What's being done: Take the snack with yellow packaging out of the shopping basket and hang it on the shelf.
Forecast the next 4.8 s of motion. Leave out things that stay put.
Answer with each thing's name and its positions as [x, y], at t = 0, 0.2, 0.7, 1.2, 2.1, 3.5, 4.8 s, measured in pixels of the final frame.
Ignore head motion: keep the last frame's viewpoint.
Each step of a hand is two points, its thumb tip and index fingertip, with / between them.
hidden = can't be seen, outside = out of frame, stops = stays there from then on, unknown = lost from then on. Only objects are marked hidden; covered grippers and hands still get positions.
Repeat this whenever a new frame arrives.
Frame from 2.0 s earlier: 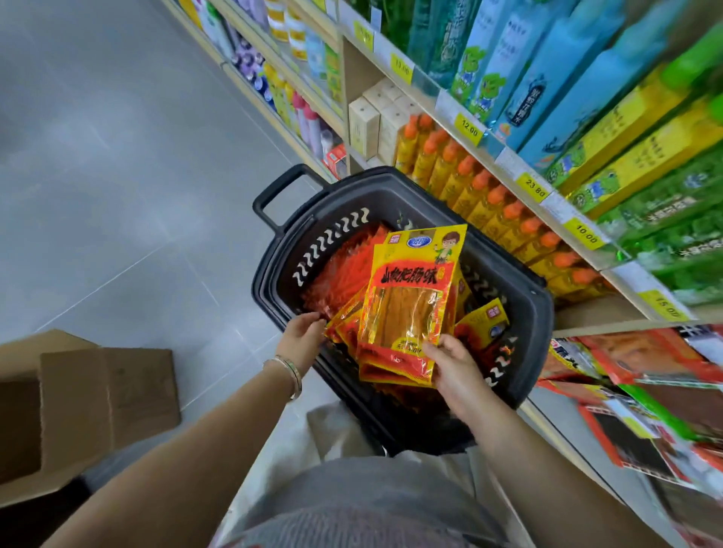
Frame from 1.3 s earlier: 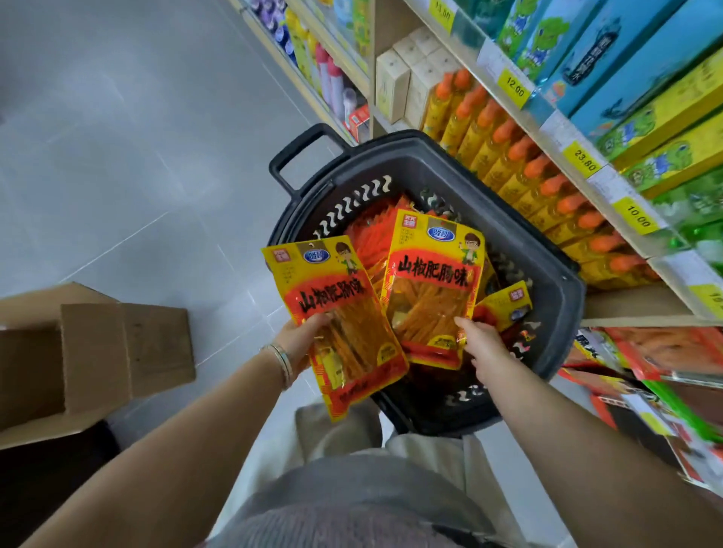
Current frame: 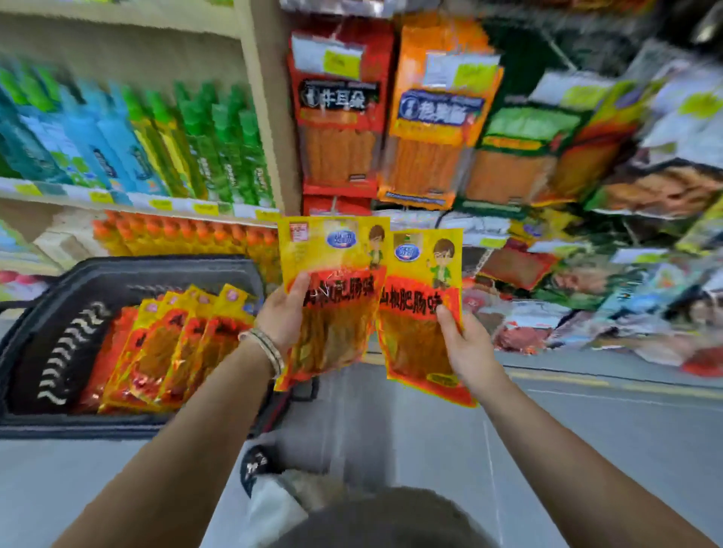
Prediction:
yellow snack packet: [331, 298] [418, 286] [598, 114] outside outside outside outside
yellow snack packet: [424, 313] [520, 315] [716, 158] outside outside hidden hidden
left hand: [297, 272]/[309, 281] [391, 255]/[392, 269] [554, 63]/[559, 73] outside outside outside outside
right hand: [439, 305]/[434, 321] [537, 310]/[527, 315] outside outside outside outside outside

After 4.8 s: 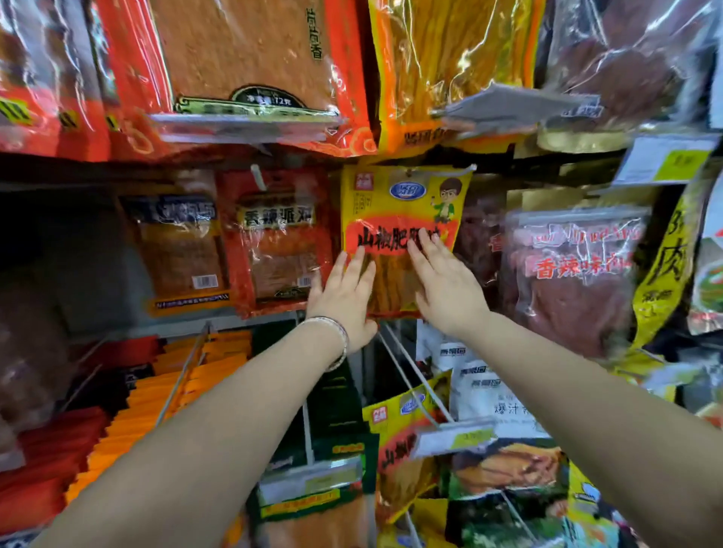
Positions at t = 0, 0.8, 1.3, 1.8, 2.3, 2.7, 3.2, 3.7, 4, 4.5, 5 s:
yellow snack packet: [398, 240] [404, 345] hidden hidden hidden hidden hidden hidden hidden hidden hidden
left hand: [372, 319]/[372, 258] outside unknown
right hand: [420, 289]/[412, 239] outside unknown

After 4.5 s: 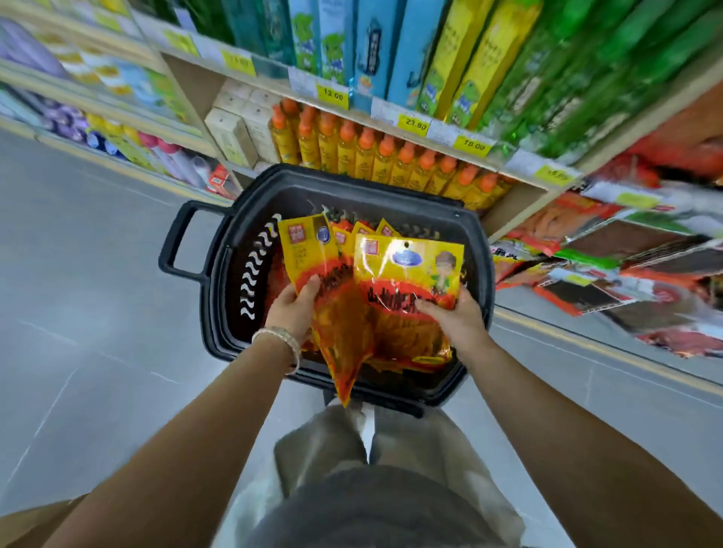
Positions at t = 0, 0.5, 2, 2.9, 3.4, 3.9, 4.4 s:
yellow snack packet: [330, 303] [566, 252] hidden hidden hidden hidden hidden
yellow snack packet: [407, 301] [676, 324] hidden hidden hidden hidden hidden
left hand: [316, 273]/[317, 282] [554, 244]/[544, 279] unknown
right hand: [413, 300]/[427, 286] [701, 348]/[663, 344] unknown

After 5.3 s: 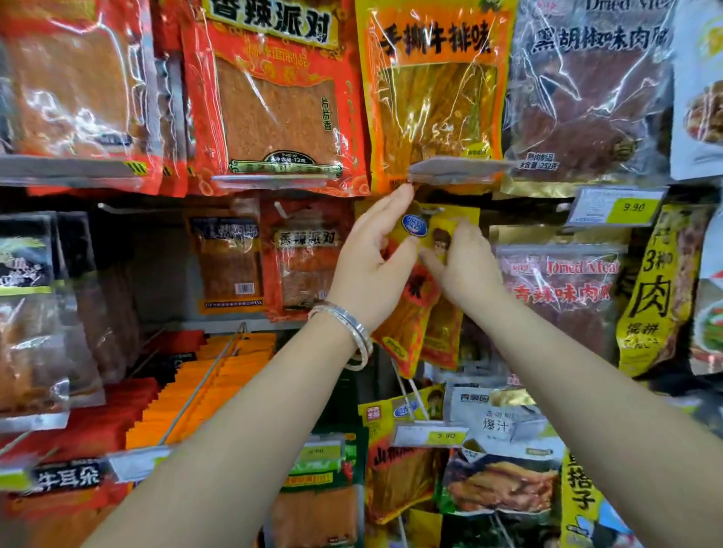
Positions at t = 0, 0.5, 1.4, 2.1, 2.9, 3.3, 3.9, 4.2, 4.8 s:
yellow snack packet: [416, 288] [408, 303] stops
left hand: [410, 237]/[411, 182] outside unknown
right hand: [418, 247]/[451, 227] [404, 534]/[405, 524] outside outside outside outside outside outside outside

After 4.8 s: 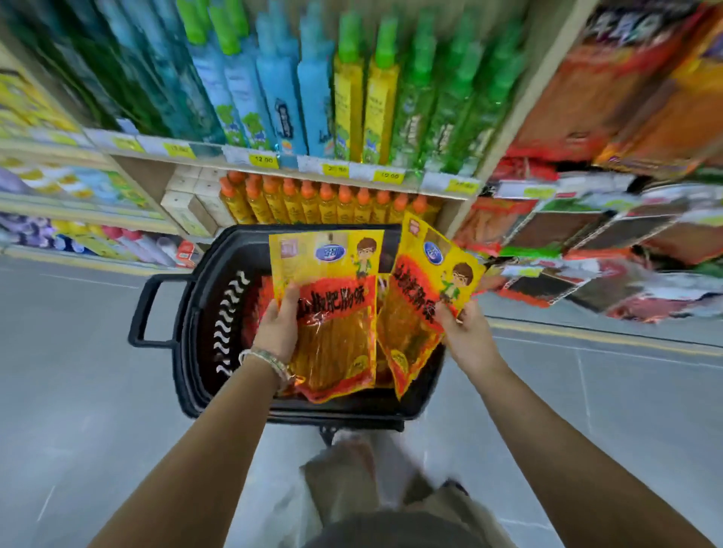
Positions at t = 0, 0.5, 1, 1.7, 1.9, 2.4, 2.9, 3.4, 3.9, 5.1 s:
yellow snack packet: [328, 313] outside outside outside outside outside outside outside outside outside
yellow snack packet: [424, 299] outside outside outside outside outside hidden hidden hidden hidden
left hand: [291, 273]/[286, 293] [703, 288]/[713, 292] outside unknown
right hand: [438, 300]/[436, 291] outside outside unknown

